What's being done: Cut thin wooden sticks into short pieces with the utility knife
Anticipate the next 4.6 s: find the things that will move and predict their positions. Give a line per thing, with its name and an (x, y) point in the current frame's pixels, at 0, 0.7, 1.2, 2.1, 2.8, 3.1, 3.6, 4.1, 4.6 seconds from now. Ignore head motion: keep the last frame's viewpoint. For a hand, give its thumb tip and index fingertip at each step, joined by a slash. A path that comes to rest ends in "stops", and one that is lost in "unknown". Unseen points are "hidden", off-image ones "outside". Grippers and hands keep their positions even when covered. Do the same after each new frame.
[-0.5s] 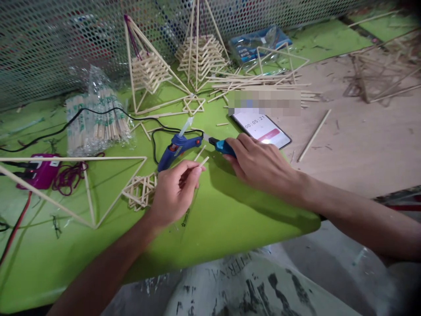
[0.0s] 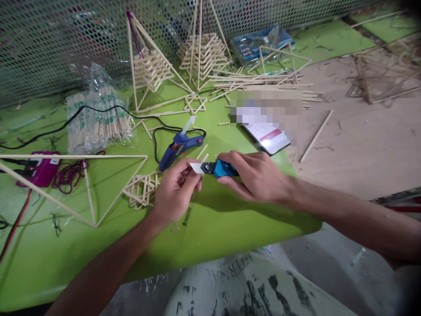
blue utility knife: (225, 169) (225, 167) (225, 167) (226, 167) (300, 94) (233, 143) (232, 149) (228, 161) (230, 165)
left hand: (201, 172)/(205, 171) (202, 170)/(204, 171) (202, 170)/(204, 174) (201, 171)/(202, 184) (208, 181)/(214, 180) (203, 172)/(207, 170) (196, 174)/(202, 161) (189, 180)/(198, 169) (189, 184)/(198, 171)
right hand: (217, 181)/(219, 163) (220, 178)/(221, 161) (220, 179)/(220, 162) (222, 177)/(220, 164) (277, 105)/(287, 75) (226, 144)/(226, 133) (226, 152)/(224, 138) (232, 168)/(214, 153) (234, 172)/(212, 158)

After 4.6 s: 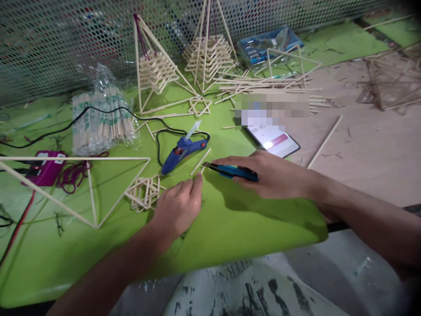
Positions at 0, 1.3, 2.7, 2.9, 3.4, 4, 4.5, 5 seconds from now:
blue utility knife: (234, 171) (236, 177) hidden (238, 160) (264, 167) (260, 173) (255, 172) (252, 172)
short thin wooden stick: (202, 172) (202, 172) (202, 171) (206, 171) (219, 163) (222, 159) stops
left hand: (191, 188)/(200, 175) (195, 192)/(201, 175) (194, 191)/(202, 174) (195, 189)/(206, 172) (208, 177)/(219, 165) (214, 174)/(223, 160) stops

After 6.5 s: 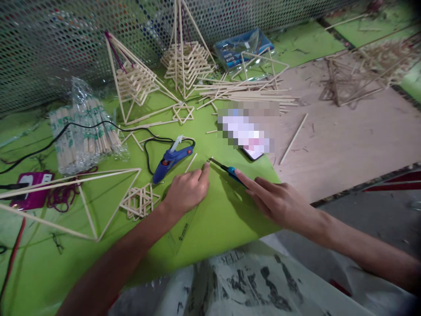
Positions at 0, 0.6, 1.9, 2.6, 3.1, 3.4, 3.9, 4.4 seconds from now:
blue utility knife: (236, 176) (233, 175) (236, 175) (230, 172) (233, 172) (237, 174) (228, 168) (231, 170)
left hand: (204, 177)/(208, 164) (197, 178)/(208, 163) stops
right hand: (255, 193)/(240, 172) (253, 188)/(233, 172) (254, 194)/(238, 173) (247, 185)/(229, 167) (251, 187)/(234, 169) (256, 193)/(240, 173) (246, 183)/(228, 166) (250, 187)/(233, 169)

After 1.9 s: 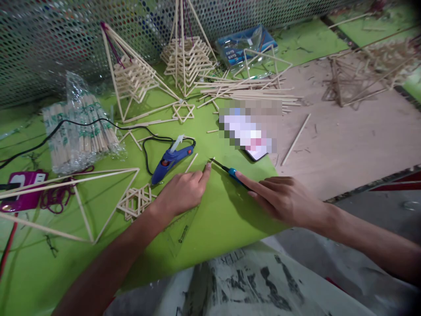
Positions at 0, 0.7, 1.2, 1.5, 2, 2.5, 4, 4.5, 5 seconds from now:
blue utility knife: (237, 176) (232, 172) (234, 172) (239, 175) (229, 169) (233, 171) (227, 140) (228, 146) (237, 144)
short thin wooden stick: (210, 163) (209, 163) (210, 163) (211, 163) (209, 163) (210, 162) (205, 172) (206, 167) (205, 167)
left hand: (197, 181)/(210, 165) (197, 182)/(210, 164) (197, 182)/(210, 164) (196, 182)/(210, 165) (197, 181)/(210, 164) (196, 181)/(210, 164) (199, 182)/(198, 168) (196, 181)/(205, 169) (196, 176)/(202, 167)
right hand: (256, 196)/(240, 174) (249, 186)/(231, 168) (252, 189)/(236, 170) (258, 194)/(242, 174) (248, 184)/(229, 166) (252, 188)/(235, 170) (234, 151)/(226, 141) (237, 156)/(224, 145) (240, 158)/(235, 141)

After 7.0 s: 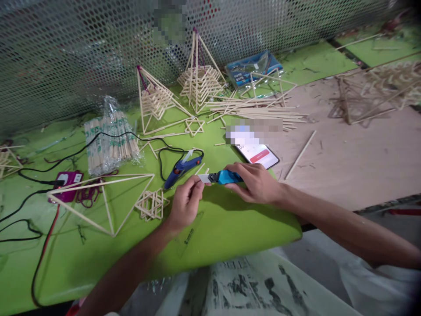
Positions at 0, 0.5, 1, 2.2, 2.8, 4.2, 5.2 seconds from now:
left hand: (203, 184)/(209, 186) (203, 184)/(209, 190) (202, 182)/(207, 189) (202, 183)/(204, 186) (202, 183)/(202, 186) (199, 183)/(201, 184) (211, 179)/(211, 182)
right hand: (227, 186)/(226, 172) (229, 183)/(228, 169) (230, 180)/(229, 166) (220, 184)/(216, 169) (222, 184)/(219, 169) (224, 184)/(221, 171) (229, 179)/(234, 175)

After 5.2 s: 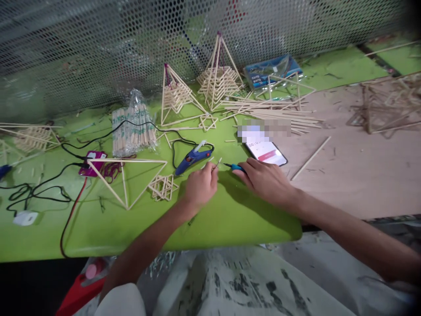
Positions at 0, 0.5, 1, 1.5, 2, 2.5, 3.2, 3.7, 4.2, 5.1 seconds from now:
left hand: (219, 170)/(218, 173) (215, 175)/(218, 174) (208, 178)/(215, 170) (209, 179)/(215, 170) stops
right hand: (236, 172)/(241, 170) (239, 170)/(235, 159) (243, 177)/(229, 165) (247, 180)/(232, 166) (247, 180)/(232, 166) (247, 181)/(232, 169) stops

